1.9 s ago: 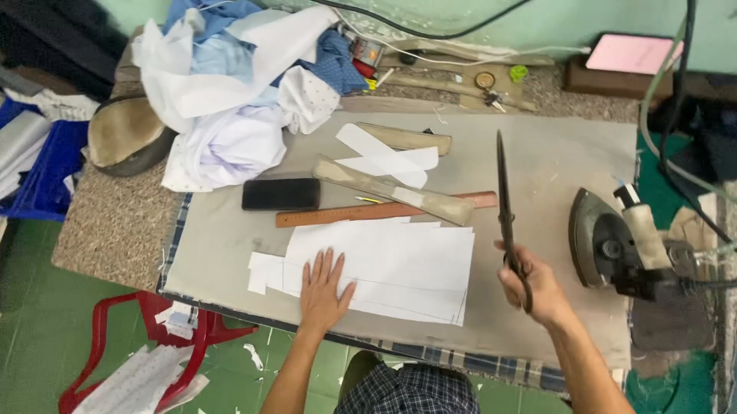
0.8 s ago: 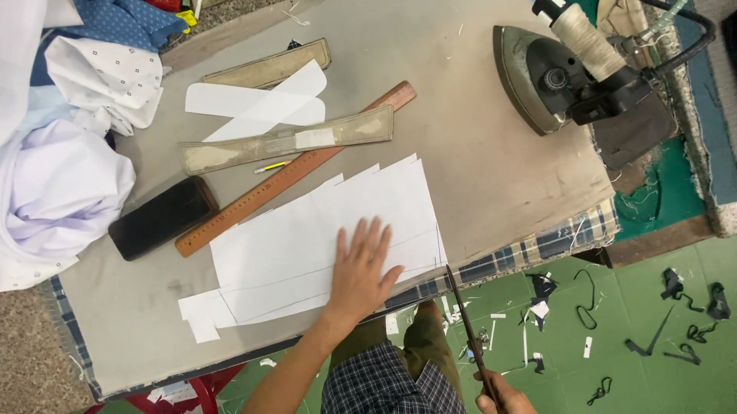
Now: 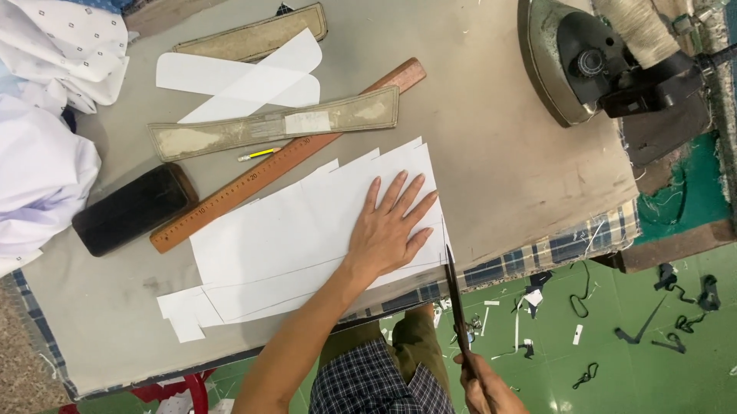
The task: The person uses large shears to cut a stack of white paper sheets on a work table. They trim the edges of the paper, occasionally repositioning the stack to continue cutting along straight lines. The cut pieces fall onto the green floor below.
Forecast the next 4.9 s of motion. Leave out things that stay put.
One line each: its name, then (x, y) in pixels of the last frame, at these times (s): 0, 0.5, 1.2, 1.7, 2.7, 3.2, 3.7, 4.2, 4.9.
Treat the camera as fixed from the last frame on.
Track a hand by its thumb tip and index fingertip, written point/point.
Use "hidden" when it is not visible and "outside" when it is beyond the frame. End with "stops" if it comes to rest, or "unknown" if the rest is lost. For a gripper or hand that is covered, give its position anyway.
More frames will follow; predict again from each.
right hand: (474, 360)/(451, 364) (454, 363)/(442, 352) (447, 362)/(439, 350) (448, 361)/(438, 351) (446, 362)/(438, 354) (446, 363)/(439, 357) stops

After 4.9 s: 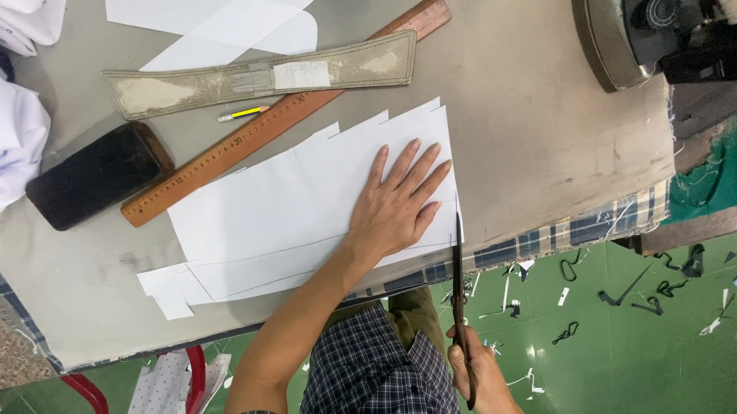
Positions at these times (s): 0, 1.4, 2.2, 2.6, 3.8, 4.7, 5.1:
large dark metal shears: (458, 301) (461, 274) (597, 326) (572, 256) (523, 95) (538, 80) (532, 84)
stack of white paper sheets with pencil lines: (316, 212) (314, 212) (317, 218) (355, 189) (385, 245) (263, 232) (236, 263)
left hand: (441, 201)/(449, 162) (442, 203)/(448, 161) (444, 207)/(451, 163) (502, 174)/(494, 112) (373, 206)/(347, 186) (242, 291)/(239, 277) (289, 297)/(246, 282)
right hand: (450, 346)/(444, 339) (457, 325)/(447, 313) (561, 344)/(545, 337) (542, 297)/(558, 273) (517, 155)/(538, 131) (519, 140)/(543, 135) (517, 147)/(542, 134)

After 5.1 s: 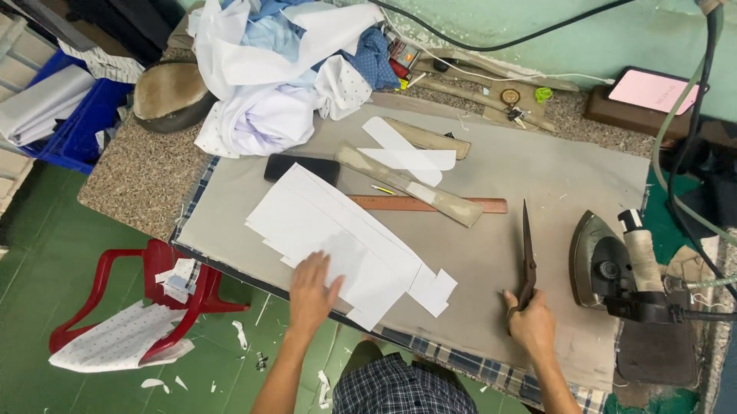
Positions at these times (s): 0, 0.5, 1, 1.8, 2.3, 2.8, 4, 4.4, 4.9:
large dark metal shears: (530, 266) (505, 300) (392, 388) (401, 338) (441, 382) (392, 372) (392, 335) (392, 337) (393, 342)
small notched white paper offcut: hidden hidden hidden (433, 284) (560, 382) outside stops
left hand: (343, 277)/(330, 255) (395, 284)/(395, 251) (400, 273)/(412, 250) (399, 273)/(409, 247) (398, 274)/(409, 248) (403, 276)/(416, 252) stops
right hand: (507, 292)/(526, 299) (484, 330)/(487, 330) outside (379, 356)/(377, 364) (411, 392)/(407, 390) (371, 399)/(368, 401) (369, 351)/(367, 355) (371, 351)/(367, 357) (371, 358)/(367, 363)

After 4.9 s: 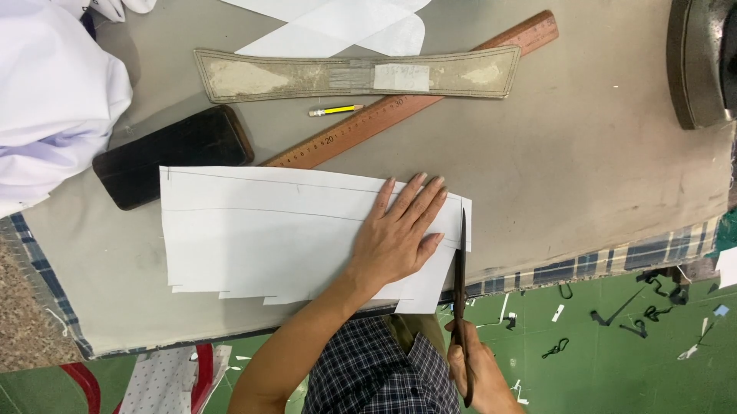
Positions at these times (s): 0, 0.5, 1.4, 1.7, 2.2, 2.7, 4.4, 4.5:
large dark metal shears: (459, 297) (460, 297) (459, 298) (462, 299) (463, 286) (484, 293) hidden (581, 204)
stack of white paper sheets with pencil lines: (310, 236) (310, 236) (309, 236) (310, 236) (309, 238) (307, 240) (422, 216) (419, 213)
right hand: (452, 339)/(442, 334) (453, 346)/(443, 335) (452, 345)/(444, 337) (456, 344)/(448, 338) (457, 334)/(448, 326) (474, 339)/(462, 331) unknown

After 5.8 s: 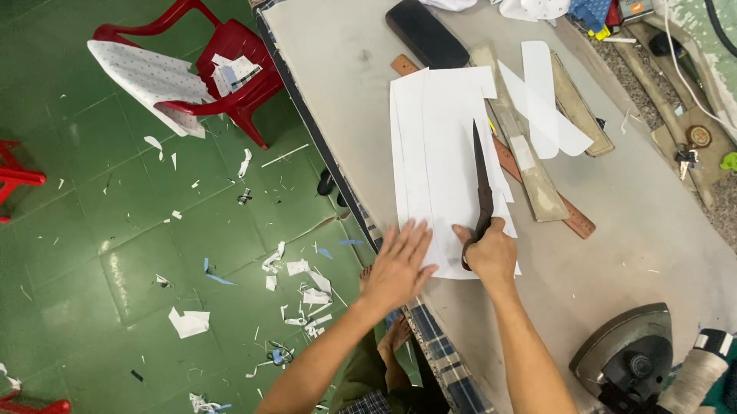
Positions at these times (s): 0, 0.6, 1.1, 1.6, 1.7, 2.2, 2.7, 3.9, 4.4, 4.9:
large dark metal shears: (485, 193) (486, 345) (485, 388) (465, 367) stops
stack of white paper sheets with pencil lines: (449, 173) (447, 199) (446, 197) (447, 197) (446, 197) (445, 199) stops
left hand: (440, 269)/(434, 233) (435, 284)/(431, 249) (427, 277)/(421, 243) (423, 275)/(421, 244) stops
right hand: (459, 225)/(489, 227) (490, 397)/(484, 389) outside (469, 410)/(459, 407) (469, 407)/(459, 406) (467, 405)/(457, 403) (464, 405)/(455, 403) (466, 403)/(458, 405) (466, 403)/(461, 408) (467, 405)/(463, 411)

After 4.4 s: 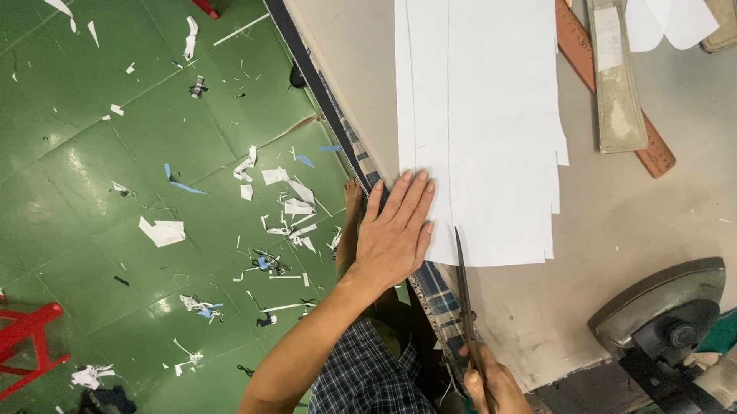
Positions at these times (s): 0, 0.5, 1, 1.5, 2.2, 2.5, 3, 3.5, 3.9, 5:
large dark metal shears: (468, 316) (469, 316) (468, 316) (467, 317) (468, 304) (463, 289) (464, 280) (463, 282) stops
stack of white paper sheets with pencil lines: (479, 124) (479, 124) (479, 122) (478, 121) (478, 112) (474, 100) (478, 91) stops
left hand: (432, 223)/(433, 182) (433, 223)/(433, 181) (433, 223)/(432, 181) (434, 222)/(433, 180) (434, 221)/(434, 179) (436, 194)/(432, 148) (437, 168)/(437, 121) stops
right hand: (468, 362)/(457, 355) (468, 364)/(460, 359) (467, 362)/(460, 359) (465, 362)/(460, 360) (476, 350)/(455, 347) (466, 336)/(445, 330) (463, 328)/(448, 317) (463, 327)/(451, 326) (461, 326)/(450, 327) (469, 331)/(449, 334)

